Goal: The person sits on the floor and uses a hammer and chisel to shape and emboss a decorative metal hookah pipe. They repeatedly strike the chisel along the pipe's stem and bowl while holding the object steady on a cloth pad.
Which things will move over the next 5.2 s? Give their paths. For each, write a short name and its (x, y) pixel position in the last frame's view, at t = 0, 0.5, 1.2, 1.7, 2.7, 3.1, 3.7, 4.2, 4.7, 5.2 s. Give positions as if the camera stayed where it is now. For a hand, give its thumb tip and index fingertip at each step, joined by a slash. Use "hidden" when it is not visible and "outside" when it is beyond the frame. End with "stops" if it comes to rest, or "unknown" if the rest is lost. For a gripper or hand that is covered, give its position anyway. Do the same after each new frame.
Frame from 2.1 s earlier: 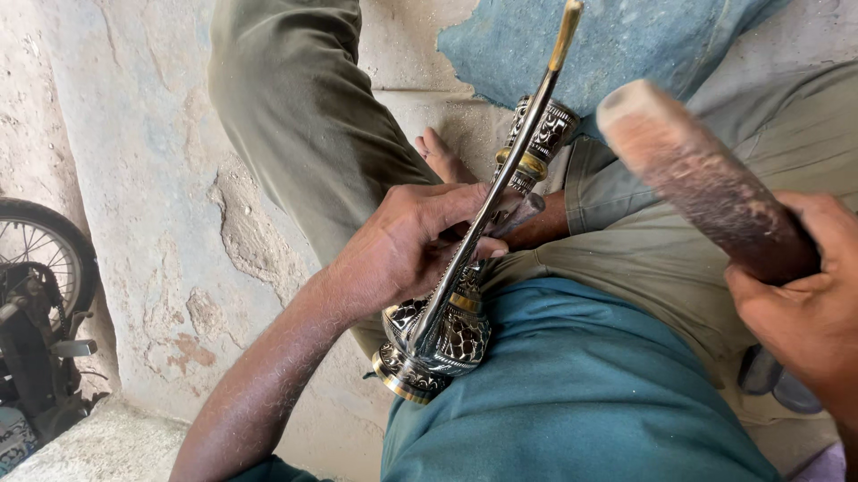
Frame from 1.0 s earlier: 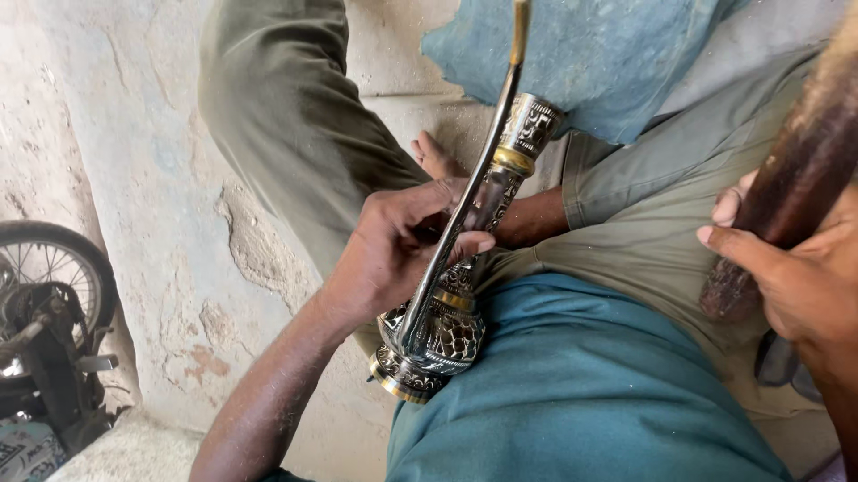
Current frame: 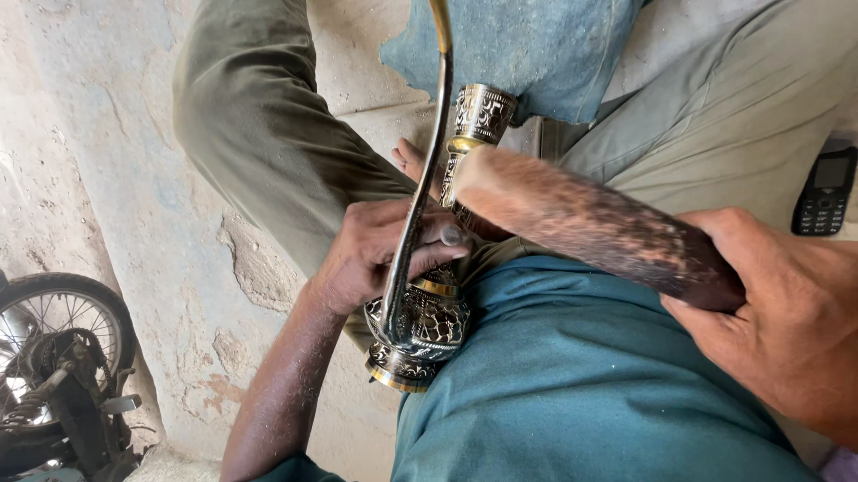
engraved black and brass metal pot with long spout: (433, 277) (433, 280) (439, 283) (442, 273) (444, 275) (448, 277) (451, 267) (450, 269) (451, 281) (454, 273)
worn wooden mallet stick: (610, 230) (598, 235) (608, 218) (587, 230) (593, 186) (585, 208) (661, 151) (728, 207) (568, 259) (691, 132)
small steel chisel: (449, 236) (445, 227) (452, 224) (450, 222) (447, 217) (447, 230) (448, 212) (458, 223) stops
left hand: (454, 258)/(458, 231) (455, 252)/(454, 220) (458, 250)/(459, 219) (459, 242)/(460, 210) (461, 242)/(460, 209) (461, 244)/(462, 205) (463, 244)/(463, 217) (462, 255)/(474, 217) (458, 258)/(465, 228) (467, 253)/(456, 232)
right hand: (661, 288)/(682, 226) (651, 273)/(676, 234) (655, 278)/(672, 227) (661, 271)/(681, 224) (653, 253)/(688, 217) (658, 252)/(691, 211) (670, 237)/(707, 209) (652, 264)/(692, 242) (649, 283)/(678, 247) (661, 248)/(695, 211)

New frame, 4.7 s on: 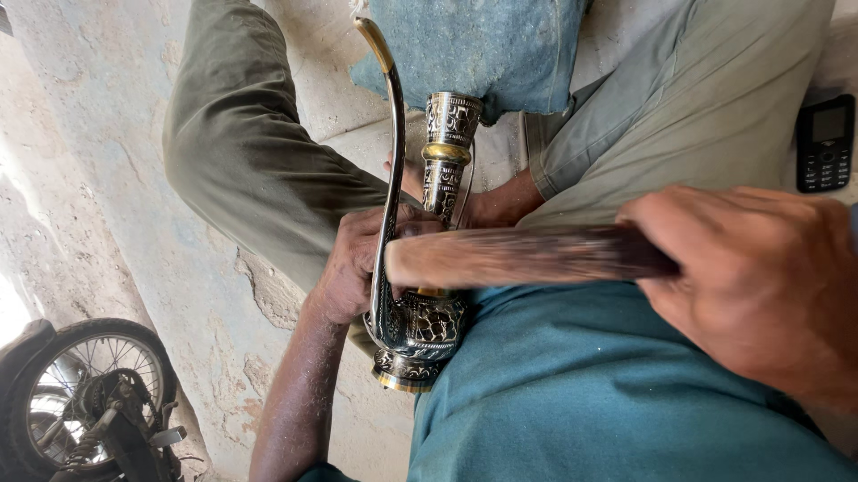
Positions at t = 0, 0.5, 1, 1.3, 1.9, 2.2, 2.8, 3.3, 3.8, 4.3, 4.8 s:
engraved black and brass metal pot with long spout: (426, 292) (430, 284) (422, 263) (422, 263) (411, 256) (407, 257) (414, 259) (423, 260) stops
worn wooden mallet stick: (543, 256) (635, 118) (731, 75) (715, 91) outside outside (602, 100) (615, 100) (625, 57) (709, 1) (625, 97)
small steel chisel: (431, 237) (431, 239) (359, 193) (376, 155) (432, 152) (436, 150) (436, 159) (442, 156) (444, 157) (448, 156) (453, 160)
left hand: (439, 269)/(439, 240) (447, 263)/(433, 245) (349, 220)/(350, 186) (405, 188)/(403, 167) (435, 175)/(427, 133) (440, 183)/(433, 145) (442, 189)/(432, 154) (449, 191)/(434, 155) (452, 193)/(440, 143) stops
right hand: (626, 269)/(645, 230) (628, 233)/(654, 193) (685, 126)/(691, 105) (672, 135)/(683, 112) (676, 111)/(688, 75) (710, 92)/(709, 42) (697, 109)/(676, 72) (714, 111)/(693, 60) (707, 107)/(689, 61) (694, 109)/(689, 54) (717, 133)/(692, 96)

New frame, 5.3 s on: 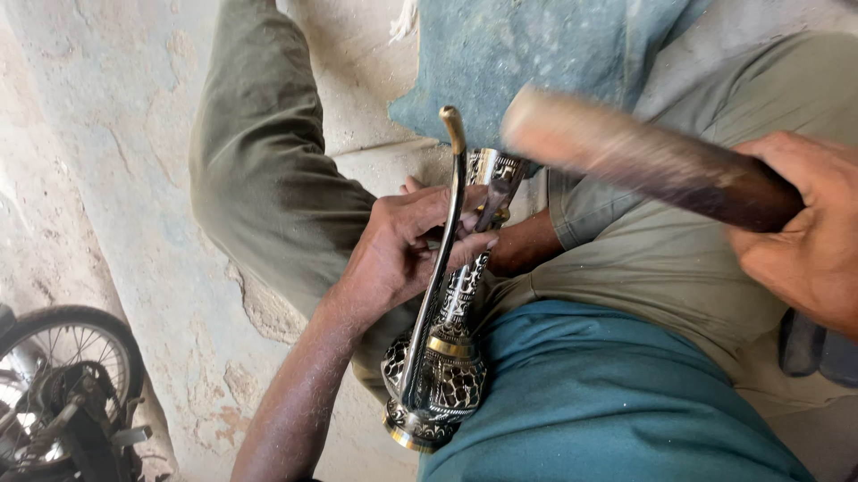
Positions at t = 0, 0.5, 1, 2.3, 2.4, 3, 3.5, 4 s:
worn wooden mallet stick: (657, 163) (667, 145) (631, 194) (649, 161) (636, 171) (633, 194) (666, 157) (760, 143)
small steel chisel: (489, 208) (474, 209) (474, 218) (486, 215) (484, 218) (490, 219) (489, 219) (507, 225)
left hand: (490, 245)/(477, 208) (480, 243)/(468, 199) (481, 248)/(470, 202) (483, 258)/(480, 200) (485, 257)/(482, 201) (485, 257)/(481, 211) (486, 257)/(489, 205) (494, 262)/(501, 216)
right hand: (733, 217)/(727, 179) (738, 212)/(742, 175) (737, 216)/(734, 187) (719, 224)/(718, 188) (711, 222)/(712, 186) (716, 224)/(715, 190) (705, 215)/(710, 180) (734, 236)/(756, 213)

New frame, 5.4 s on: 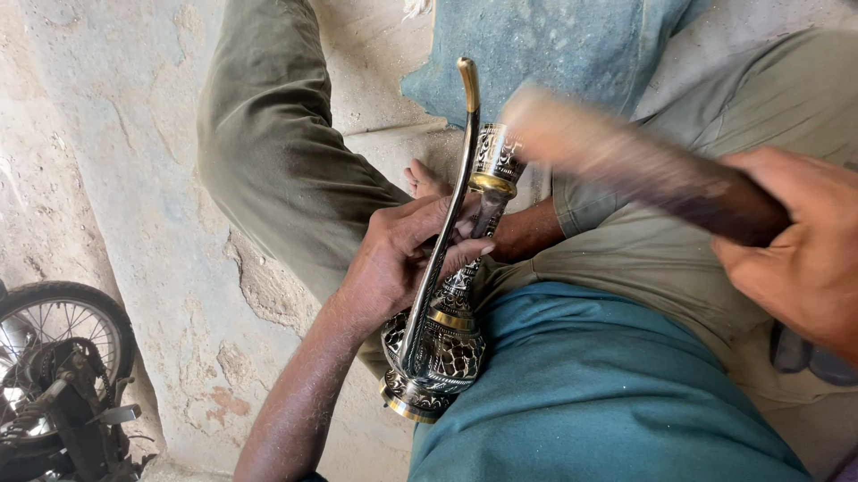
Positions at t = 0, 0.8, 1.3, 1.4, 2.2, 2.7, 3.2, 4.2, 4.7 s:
worn wooden mallet stick: (650, 167) (643, 192) (648, 176) (752, 118) (818, 97) (677, 125) (659, 143) (637, 147) (651, 151)
small steel chisel: (484, 218) (491, 216) (492, 217) (492, 216) (479, 188) (484, 180) (487, 180) (476, 195) (476, 200)
left hand: (486, 254)/(480, 198) (487, 253)/(489, 203) (485, 258)/(494, 202) (487, 258)/(494, 200) (488, 225)/(487, 182) (492, 218)/(490, 169) (490, 220)/(488, 178) (482, 240)/(473, 199) (483, 243)/(474, 198)
right hand: (709, 215)/(706, 176) (720, 225)/(708, 194) (713, 229)/(709, 198) (710, 228)/(712, 202) (748, 197)/(761, 204) (741, 189)/(723, 151) (742, 184)/(726, 147) (746, 202)/(721, 171) (715, 192)/(703, 159)

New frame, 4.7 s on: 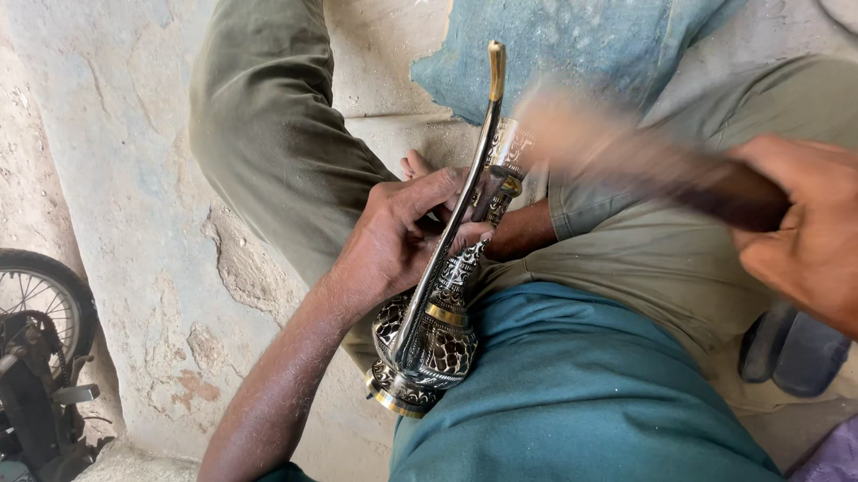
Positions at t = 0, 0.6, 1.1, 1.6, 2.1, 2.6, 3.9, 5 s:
engraved black and brass metal pot with long spout: (454, 285) (451, 289) (451, 287) (454, 283) (453, 266) (451, 256) (463, 259) (474, 254)
worn wooden mallet stick: (657, 163) (825, 100) (837, 122) (842, 97) (786, 94) (779, 90) (707, 127) (669, 159)
small steel chisel: (487, 195) (511, 173) (507, 171) (442, 165) (379, 210) (598, 277) (405, 187) (364, 199)
left hand: (490, 240)/(484, 194) (507, 209)/(512, 162) (506, 210)/(496, 173) (428, 193)/(444, 154) (401, 242)/(418, 241) (565, 324)/(577, 274) (434, 218)/(428, 211) (375, 230)/(403, 232)
right hand: (714, 209)/(708, 176) (750, 181)/(756, 169) (751, 165)/(785, 114) (736, 178)/(759, 138) (704, 158)/(729, 122) (703, 152)/(728, 122) (599, 248)/(609, 224) (611, 226)/(621, 198)

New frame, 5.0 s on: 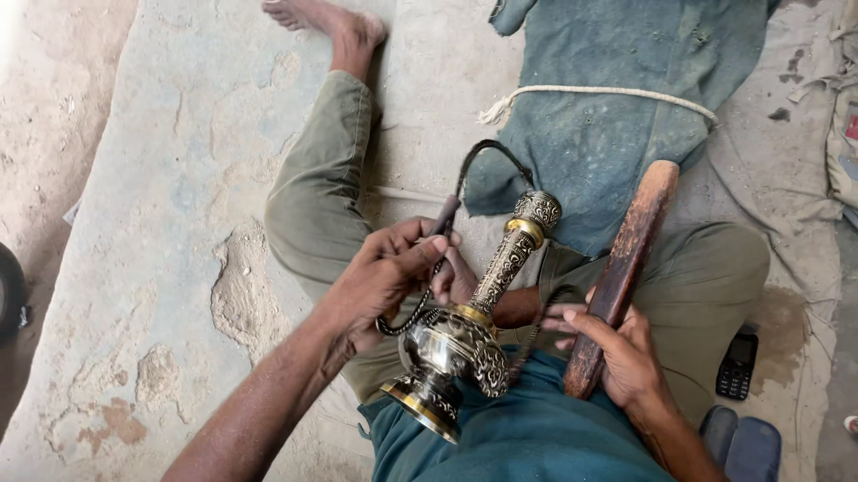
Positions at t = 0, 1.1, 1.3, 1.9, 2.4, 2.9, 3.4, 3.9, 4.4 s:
engraved black and brass metal pot with long spout: (479, 303) (469, 312) (468, 308) (476, 301) (472, 313) (475, 321) (480, 318) (474, 335) (474, 340)
worn wooden mallet stick: (622, 274) (670, 272) (612, 270) (617, 259) (741, 267) (715, 221) (696, 201) (732, 315) (688, 339)
small steel chisel: (444, 218) (444, 229) (444, 219) (445, 211) (424, 233) (453, 256) (466, 226) (542, 273) (553, 286)
left hand: (445, 240)/(459, 250) (447, 246)/(462, 257) (440, 238)/(456, 246) (438, 227)/(453, 235) (426, 252)/(431, 261) (448, 265)/(450, 239) (474, 244)/(481, 238) (525, 306)/(553, 267) (532, 308)/(566, 279)
right hand: (579, 312)/(587, 296) (599, 307)/(603, 302) (568, 316)/(574, 302) (565, 328)/(576, 302) (604, 328)/(635, 301) (584, 282)/(613, 267) (591, 280)/(609, 266) (659, 371)/(680, 346) (646, 398)/(655, 367)

